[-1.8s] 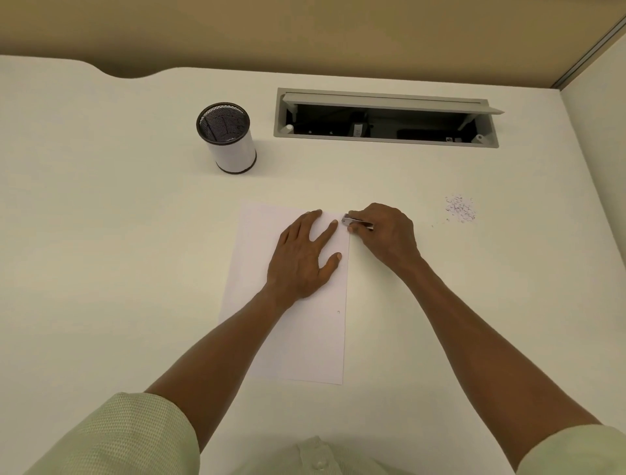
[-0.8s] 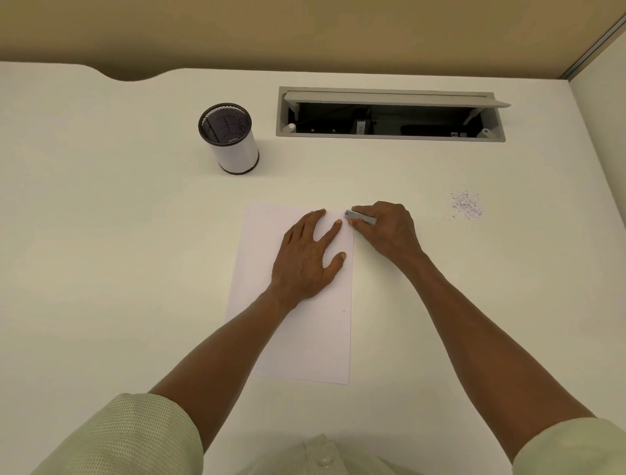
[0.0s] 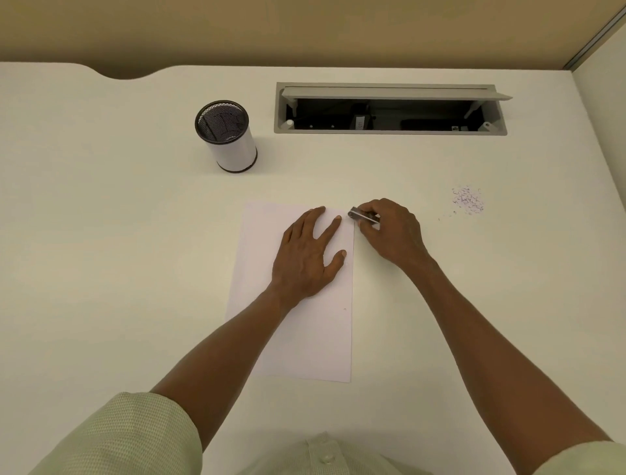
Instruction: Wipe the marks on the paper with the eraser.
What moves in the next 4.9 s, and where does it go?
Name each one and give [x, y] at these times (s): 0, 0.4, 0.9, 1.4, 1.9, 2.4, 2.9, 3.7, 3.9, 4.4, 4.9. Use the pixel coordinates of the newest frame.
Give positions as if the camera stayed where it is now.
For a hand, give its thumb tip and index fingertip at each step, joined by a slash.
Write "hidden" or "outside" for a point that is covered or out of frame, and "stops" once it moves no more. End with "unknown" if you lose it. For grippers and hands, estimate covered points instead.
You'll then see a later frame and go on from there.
small grey and yellow stapler: [367, 216] [363, 220] [361, 223] [357, 221] [354, 219] [360, 226] stops
right hand: [361, 219]/[361, 213] [357, 226]/[355, 216] [355, 227]/[356, 215] [358, 226]/[350, 213] [360, 222]/[342, 216] [358, 232]/[350, 218] [355, 225]/[345, 213] [358, 227]/[346, 214] [356, 227]/[350, 211] [360, 228]/[354, 213] [356, 225]/[351, 217]

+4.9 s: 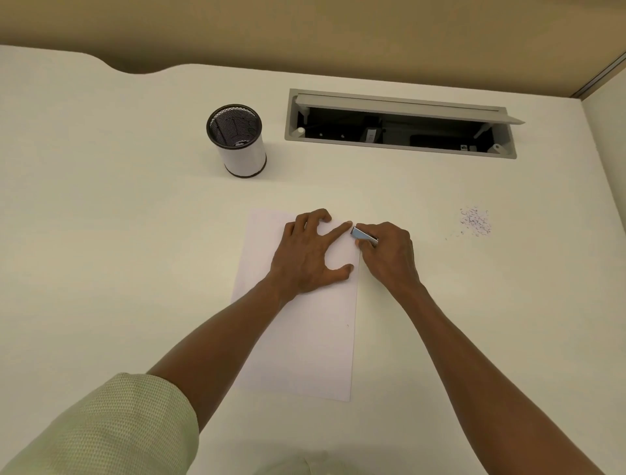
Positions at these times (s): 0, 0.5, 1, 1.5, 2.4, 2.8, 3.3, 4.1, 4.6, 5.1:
small grey and yellow stapler: [367, 236] [365, 232] [359, 235] [378, 240] [366, 232] [368, 235] [359, 237] [370, 236] [359, 235] [384, 249]
right hand: [364, 240]/[359, 232] [364, 238]/[349, 229] [370, 236]/[351, 232] [371, 247]/[369, 235] [358, 237]/[354, 225] [360, 240]/[353, 230] [365, 237]/[355, 232] [360, 238]/[357, 227] [367, 238]/[354, 231] [379, 247]/[380, 239]

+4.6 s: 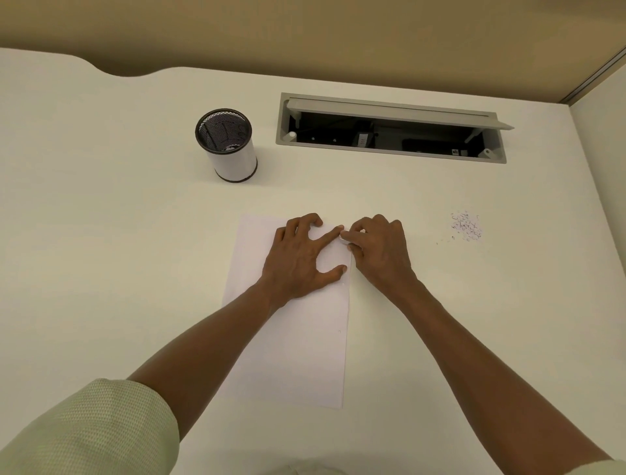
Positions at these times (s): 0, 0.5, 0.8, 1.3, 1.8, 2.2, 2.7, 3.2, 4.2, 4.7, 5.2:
stapled printed paper sheets: [288, 310] [288, 310] [288, 310] [291, 312] [318, 315] [334, 333] [323, 349] [320, 351] [297, 350] [292, 353] [287, 360]
small grey and yellow stapler: [350, 240] [375, 255] [384, 263] [379, 252] [389, 234] [374, 247] [384, 298] [381, 290] [371, 302] [368, 305] [373, 310]
left hand: [342, 264]/[336, 225] [341, 265]/[334, 224] [341, 252]/[335, 218] [337, 239]/[338, 220] [350, 220]/[349, 205] [359, 224]/[362, 238] [347, 265]/[353, 263] [357, 271]/[366, 270] [356, 289]/[363, 283] [358, 292]/[364, 287] [357, 296]/[368, 296]
right hand: [359, 243]/[345, 236] [371, 252]/[371, 245] [385, 243]/[378, 254] [359, 249]/[368, 245] [369, 226]/[378, 231] [368, 237]/[365, 244] [380, 280]/[383, 272] [374, 283]/[374, 271] [367, 294]/[370, 288] [366, 299]/[368, 294] [366, 301]/[368, 295]

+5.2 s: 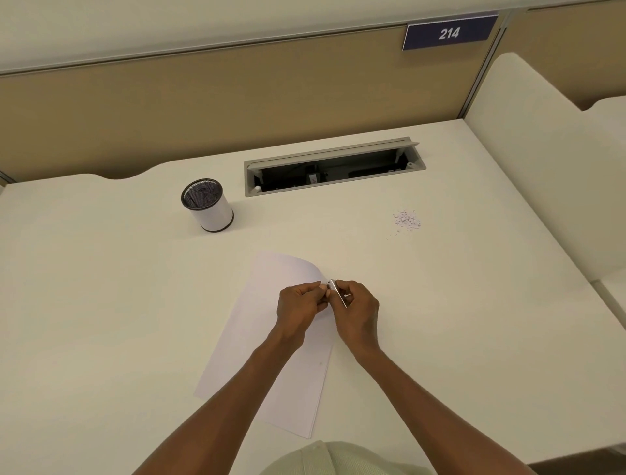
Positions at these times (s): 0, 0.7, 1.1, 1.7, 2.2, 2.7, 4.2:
stapled printed paper sheets: [272, 341] [268, 347] [267, 348] [262, 340] [262, 332] [262, 331] [262, 324]
small grey and yellow stapler: [339, 296] [340, 307] [355, 305] [350, 289] [379, 259] [403, 242] [312, 212]
left hand: [324, 288]/[332, 285] [322, 295]/[329, 298] [315, 295]/[323, 301] [261, 269]/[271, 269] [256, 262]/[265, 259] [259, 261]/[267, 258] [262, 258]/[266, 256]
right hand: [332, 290]/[333, 285] [336, 293]/[334, 297] [351, 289]/[346, 293] [360, 302]/[334, 284] [385, 275]/[366, 256] [398, 250]/[382, 242] [305, 217]/[318, 212]

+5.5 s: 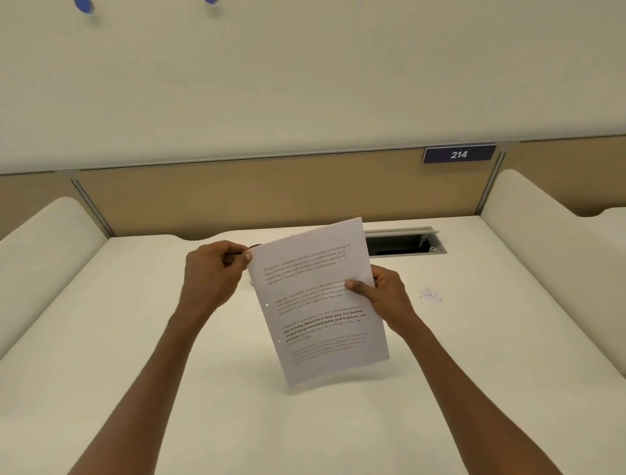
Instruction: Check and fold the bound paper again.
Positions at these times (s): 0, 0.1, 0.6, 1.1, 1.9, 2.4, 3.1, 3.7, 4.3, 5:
stapled printed paper sheets: [319, 304] [321, 305] [322, 294] [323, 324] [316, 306] [300, 284] [306, 305] [317, 309] [317, 280] [319, 307]
left hand: [246, 253]/[248, 255] [248, 249]/[247, 249] [284, 282]/[290, 280] [289, 317]/[284, 310] [287, 320]/[293, 314] [290, 314]/[295, 312] [256, 308]/[262, 334] [271, 307]/[288, 309] [258, 295]/[256, 292] [264, 329]/[261, 322]
right hand: [347, 282]/[348, 273] [348, 281]/[350, 274] [359, 279]/[358, 276] [349, 318]/[356, 308] [359, 315]/[369, 310] [373, 304]/[371, 291] [324, 299]/[333, 273] [342, 288]/[338, 256] [366, 286]/[372, 279] [364, 321]/[368, 311]

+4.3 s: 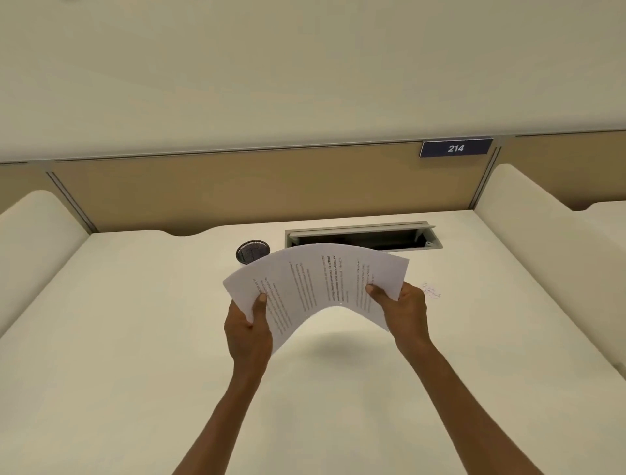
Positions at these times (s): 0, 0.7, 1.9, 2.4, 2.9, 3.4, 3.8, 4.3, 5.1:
stapled printed paper sheets: [319, 279] [319, 306] [321, 346] [319, 350] [314, 354] [323, 369] [320, 374] [325, 363] [328, 362]
small grey and yellow stapler: hidden [343, 272] [343, 272] [343, 272] [343, 272] [343, 272] [343, 272] [336, 270] [320, 256]
left hand: [258, 296]/[255, 292] [263, 330]/[259, 322] [280, 288]/[283, 289] [268, 282]/[274, 276] [279, 293]/[281, 287] [288, 309]/[292, 306] [290, 313]/[293, 311] [295, 306]/[297, 303] [306, 301]/[307, 296]
right hand: [371, 285]/[375, 278] [366, 319]/[370, 309] [320, 295]/[319, 277] [334, 304]/[337, 297] [336, 315]/[338, 307] [344, 326]/[348, 319] [358, 279]/[366, 286] [339, 285]/[347, 283] [319, 274]/[318, 266]

